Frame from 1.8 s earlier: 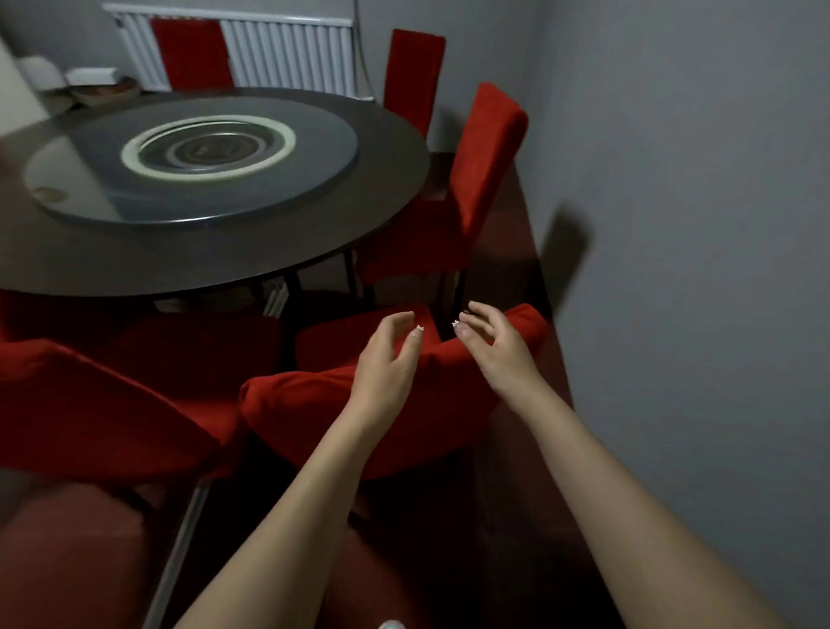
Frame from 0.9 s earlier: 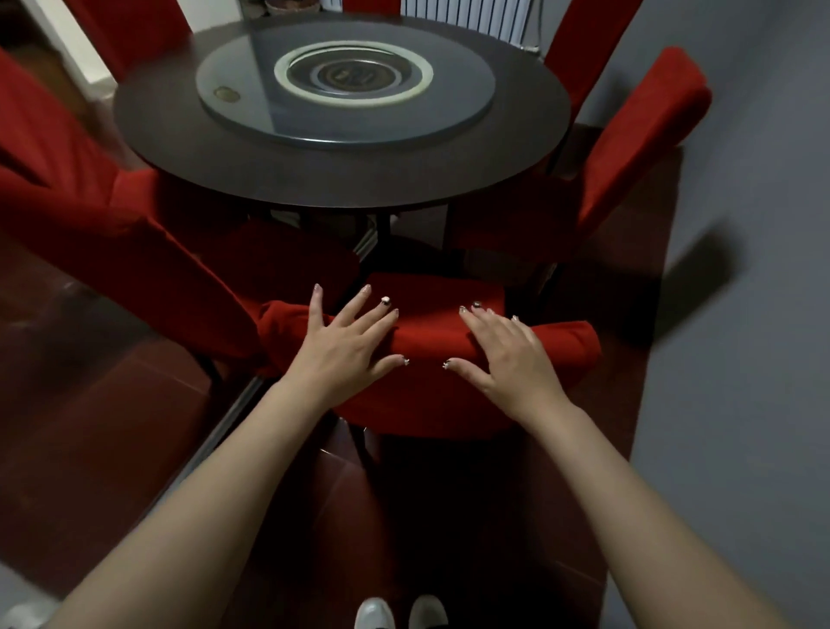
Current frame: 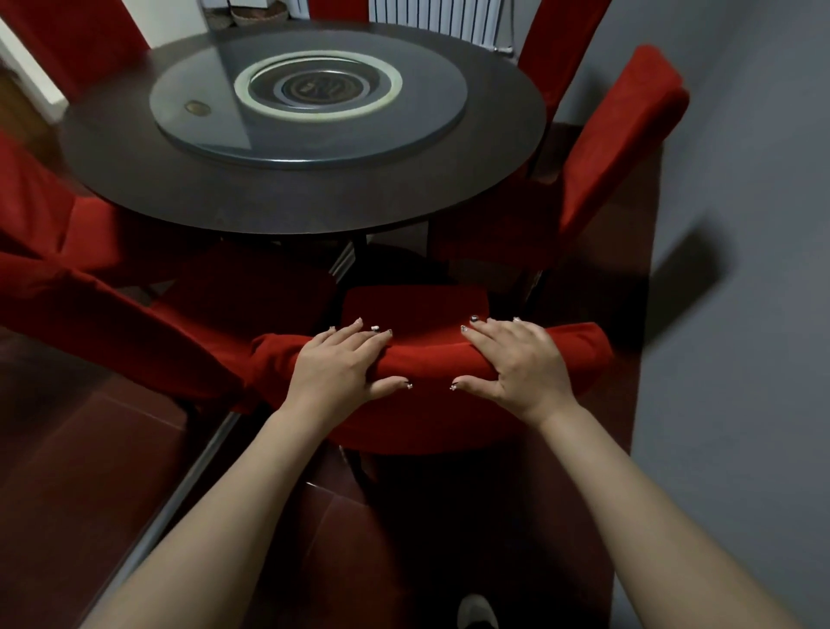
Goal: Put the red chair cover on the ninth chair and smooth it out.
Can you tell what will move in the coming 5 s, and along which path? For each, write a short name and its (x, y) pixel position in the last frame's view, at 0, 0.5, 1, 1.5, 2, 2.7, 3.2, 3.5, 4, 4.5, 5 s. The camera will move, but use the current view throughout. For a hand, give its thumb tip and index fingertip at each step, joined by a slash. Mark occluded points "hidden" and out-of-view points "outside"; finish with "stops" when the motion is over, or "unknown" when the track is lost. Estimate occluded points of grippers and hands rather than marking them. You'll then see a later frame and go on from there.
red-covered dining chair: (428, 383) (498, 336) (502, 292) (498, 246) (522, 214) (526, 211) (522, 221) (522, 225) (539, 232) stops
left hand: (406, 379)/(382, 339) (466, 337)/(432, 307) (472, 299)/(439, 275) (471, 255)/(439, 237) (491, 226)/(457, 217) (494, 223)/(460, 218) (490, 232)/(458, 218) (493, 230)/(459, 216) (540, 180)/(533, 185) (725, 160)/(717, 166) outside
right hand: (453, 375)/(469, 333) (508, 330)/(512, 295) (512, 292)/(515, 263) (505, 248)/(509, 228) (519, 219)/(521, 206) (522, 211)/(519, 198) (519, 221)/(513, 202) (521, 219)/(520, 196) (583, 206)/(588, 192) (776, 189)/(770, 189) outside

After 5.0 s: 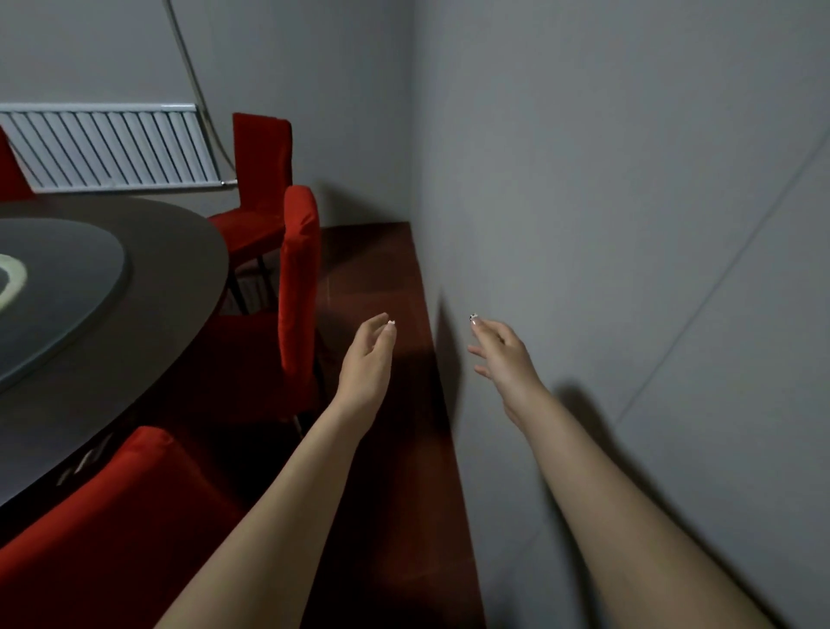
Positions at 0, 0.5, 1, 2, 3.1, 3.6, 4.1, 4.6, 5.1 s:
red-covered dining chair: (293, 305) (293, 305) (293, 305) (293, 305) (293, 305) (293, 305) (293, 305) (293, 305) (300, 276)
left hand: (391, 323)/(391, 311) (398, 288)/(398, 287) (381, 229)/(384, 231) (374, 181)/(375, 185) (327, 150)/(324, 154) (271, 153)/(264, 156) (258, 175)/(251, 178) (290, 214)/(273, 216) (320, 220)/(305, 233)
right hand: (471, 319)/(466, 326) (451, 289)/(448, 297) (422, 227)/(420, 237) (398, 181)/(397, 184) (348, 151)/(348, 155) (280, 144)/(276, 146) (257, 174)/(250, 184) (287, 208)/(267, 208) (317, 210)/(297, 221)

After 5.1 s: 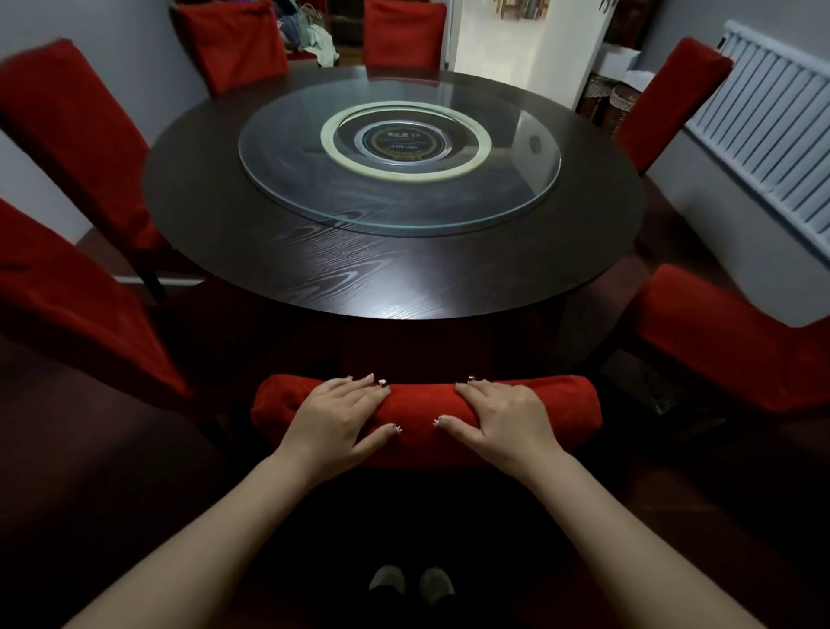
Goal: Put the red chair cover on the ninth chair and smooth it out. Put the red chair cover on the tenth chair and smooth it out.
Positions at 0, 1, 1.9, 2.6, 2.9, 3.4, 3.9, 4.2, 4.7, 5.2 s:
red-covered dining chair: (421, 418) (424, 428) (459, 432) (454, 392) (461, 386) (460, 383) (472, 379) stops
left hand: (394, 425)/(384, 398) (409, 423)/(388, 384) (420, 477)/(412, 411) (414, 415)/(410, 361) (426, 409)/(417, 357) (433, 371)/(419, 354) (460, 330)/(464, 331) (510, 308)/(517, 311) (688, 330)/(702, 333) outside
right hand: (438, 417)/(457, 385) (449, 428)/(468, 398) (497, 438)/(506, 395) (484, 384)/(500, 354) (491, 373)/(509, 350) (493, 361)/(503, 355) (501, 340)/(507, 331) (556, 317)/(557, 315) (745, 357)/(735, 360) outside

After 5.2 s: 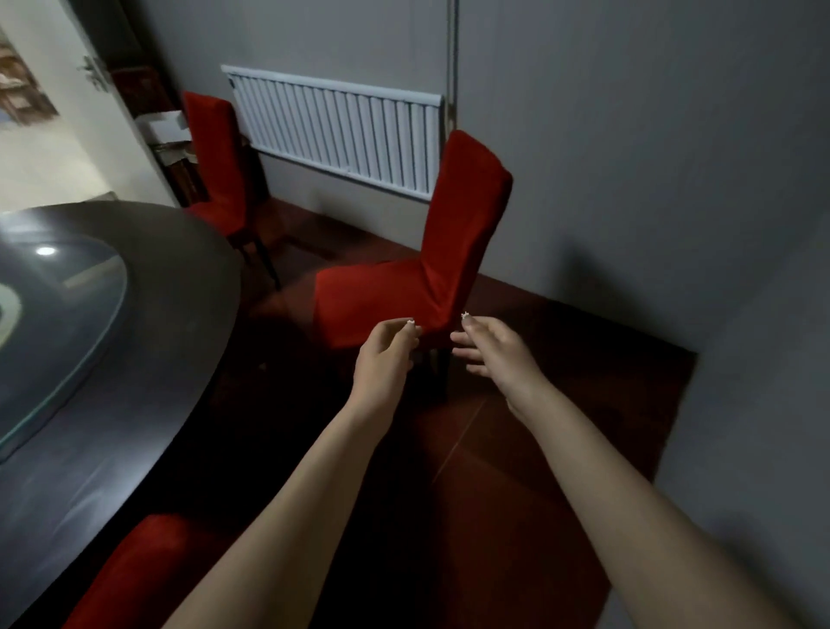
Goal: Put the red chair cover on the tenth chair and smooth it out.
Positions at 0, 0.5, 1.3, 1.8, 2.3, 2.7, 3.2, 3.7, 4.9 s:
left hand: (410, 320)/(418, 317) (534, 237)/(538, 236) (562, 156)/(567, 156) (564, 121)/(569, 121) (543, 112)/(545, 112) (509, 96)/(509, 95) (472, 82)/(472, 83) (448, 93)/(445, 94) (492, 157)/(471, 165)
right hand: (461, 312)/(456, 318) (578, 235)/(570, 246) (601, 152)/(596, 161) (612, 119)/(609, 127) (578, 109)/(576, 115) (534, 89)/(531, 93) (483, 80)/(482, 83) (447, 92)/(446, 95) (489, 158)/(467, 157)

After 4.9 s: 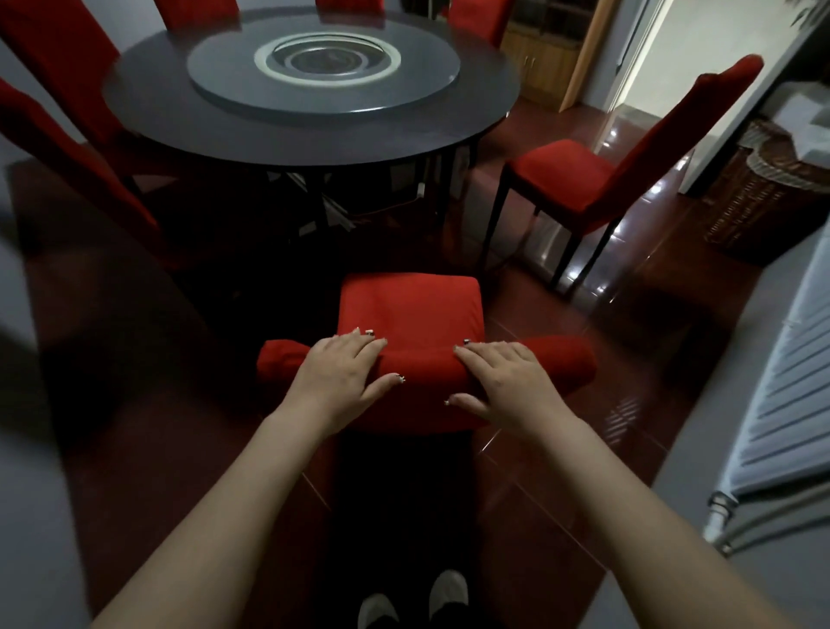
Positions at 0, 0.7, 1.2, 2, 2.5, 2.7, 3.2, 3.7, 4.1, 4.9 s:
red-covered dining chair: (421, 370) (426, 367) (456, 352) (464, 330) (461, 312) (459, 304) (448, 289) (435, 275) (429, 262) (440, 212)
left hand: (399, 372)/(385, 329) (403, 379)/(385, 341) (450, 358)/(421, 328) (472, 329)/(440, 303) (466, 305)/(436, 282) (462, 294)/(435, 274) (442, 273)/(420, 255) (423, 261)/(406, 243) (414, 249)/(398, 231) (434, 196)/(414, 187)
right hand: (449, 396)/(458, 348) (453, 378)/(467, 328) (498, 352)/(504, 310) (511, 322)/(515, 285) (503, 300)/(508, 265) (498, 289)/(502, 257) (477, 269)/(486, 241) (458, 258)/(471, 233) (449, 247)/(462, 222) (462, 195)/(468, 174)

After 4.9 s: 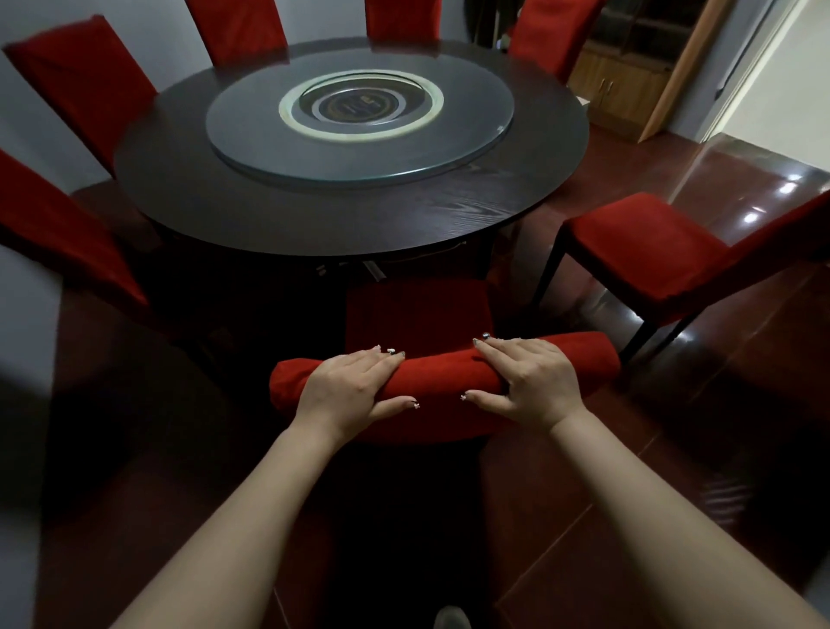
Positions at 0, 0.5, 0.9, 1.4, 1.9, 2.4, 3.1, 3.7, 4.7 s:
red-covered dining chair: (438, 379) (447, 329) (431, 291) (422, 261) (422, 260) (421, 264) (440, 268) stops
left hand: (415, 396)/(395, 359) (427, 346)/(404, 319) (413, 304)/(394, 283) (404, 273)/(387, 259) (404, 274)/(391, 247) (398, 248)/(394, 247) (459, 208)/(464, 203) (645, 242)/(648, 234) outside
right hand: (465, 387)/(481, 340) (469, 337)/(485, 299) (453, 298)/(469, 268) (441, 267)/(459, 245) (442, 262)/(460, 245) (444, 266)/(459, 239) (535, 224)/(524, 219) (736, 288)/(725, 277) outside

